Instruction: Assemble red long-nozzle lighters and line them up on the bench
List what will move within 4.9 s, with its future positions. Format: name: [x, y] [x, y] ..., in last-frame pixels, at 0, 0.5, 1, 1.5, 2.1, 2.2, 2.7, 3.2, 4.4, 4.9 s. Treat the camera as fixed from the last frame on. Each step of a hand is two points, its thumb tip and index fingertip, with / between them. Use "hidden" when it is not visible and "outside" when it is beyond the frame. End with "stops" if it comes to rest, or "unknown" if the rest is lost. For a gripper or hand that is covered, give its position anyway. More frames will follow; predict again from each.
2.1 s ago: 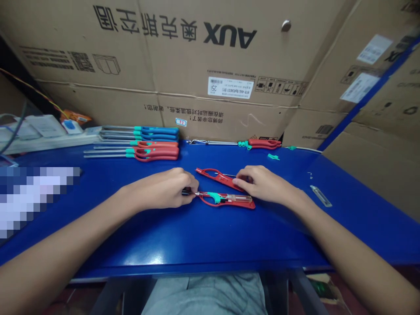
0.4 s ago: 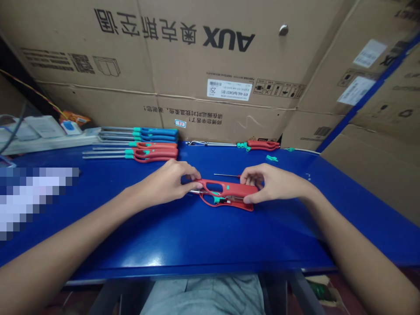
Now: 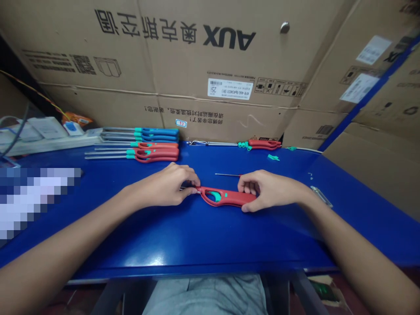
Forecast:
red long-nozzle lighter body: [224, 199] [225, 200] [225, 200] [224, 200] [224, 201] [224, 201] [221, 196] [215, 177] [213, 181] [216, 181]
red lighter casing half: [227, 196] [227, 197] [227, 197] [226, 197] [226, 198] [226, 197] [223, 193] [219, 175] [218, 184] [220, 185]
left hand: [195, 190]/[199, 191] [196, 191]/[199, 192] [195, 191]/[199, 192] [194, 191]/[198, 192] [191, 191]/[194, 197] [192, 191]/[194, 196] [198, 187]/[200, 188] [193, 171]/[196, 174] [195, 171]/[205, 174] [195, 171]/[205, 175]
right hand: [244, 212]/[244, 197] [243, 212]/[242, 197] [244, 213]/[241, 198] [243, 213]/[241, 198] [241, 212]/[246, 203] [241, 212]/[246, 203] [234, 207]/[230, 193] [230, 185]/[230, 181] [216, 197]/[213, 187] [219, 198]/[214, 187]

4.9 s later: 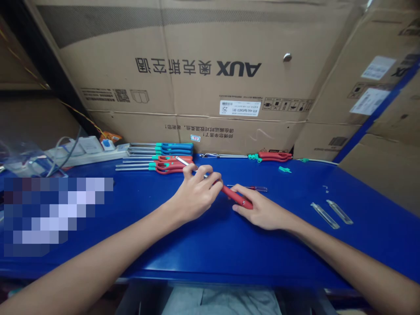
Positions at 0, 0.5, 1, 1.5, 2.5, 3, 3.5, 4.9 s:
red long-nozzle lighter body: [229, 192] [230, 196] [231, 185] [230, 186] [234, 206] [235, 206] [235, 206] [221, 199]
red lighter casing half: [233, 196] [234, 198] [234, 184] [233, 189] hidden hidden hidden hidden
tiny metal screw: [324, 186] [324, 186] [324, 186] [324, 186] [323, 178] [325, 180] [328, 183] [233, 194]
left hand: [211, 182]/[219, 186] [212, 184]/[216, 189] [208, 181]/[206, 182] [209, 188]/[209, 186] [214, 207]/[224, 200] [216, 208]/[224, 202] [222, 213]/[223, 204] [226, 206]/[224, 198]
right hand: [232, 208]/[227, 198] [237, 213]/[228, 200] [248, 184]/[246, 180] [249, 198]/[252, 188] [320, 179]/[321, 177] unknown

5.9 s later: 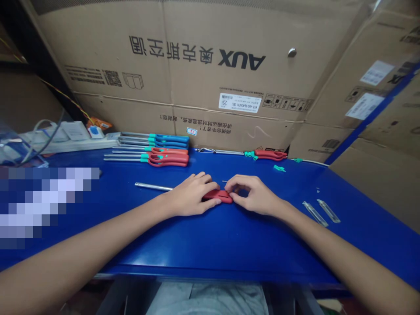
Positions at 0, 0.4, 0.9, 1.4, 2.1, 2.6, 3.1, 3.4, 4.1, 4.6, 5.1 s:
small purple-handled screwdriver: [225, 181] [225, 181] [225, 181] [225, 181] [225, 181] [225, 181] [225, 181] [225, 181] [225, 181] [243, 179] [243, 174]
right hand: [233, 194]/[227, 194] [234, 195]/[228, 196] [232, 195]/[230, 197] [232, 195]/[230, 195] [229, 193]/[235, 199] [232, 194]/[230, 198] [229, 193]/[235, 200] [235, 197]/[232, 199] [230, 193]/[234, 198] [245, 181]/[246, 182] [241, 173]/[242, 175]

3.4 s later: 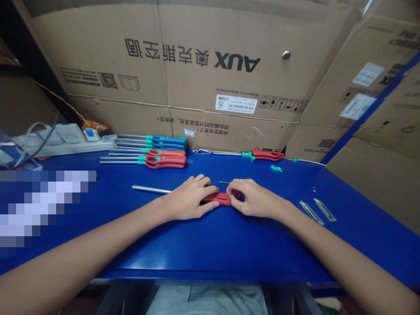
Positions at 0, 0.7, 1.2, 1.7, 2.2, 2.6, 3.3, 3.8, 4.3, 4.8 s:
small purple-handled screwdriver: [224, 182] [224, 182] [241, 179] [240, 175] [243, 174] [239, 174] [236, 174] stops
right hand: [233, 198]/[230, 200] [228, 194]/[232, 198] [243, 182]/[244, 183] [238, 174]/[239, 175] [240, 170]/[241, 174] [235, 175]/[240, 155] [235, 180]/[234, 154] [233, 182]/[234, 153] [237, 179]/[237, 152] [238, 178]/[238, 150]

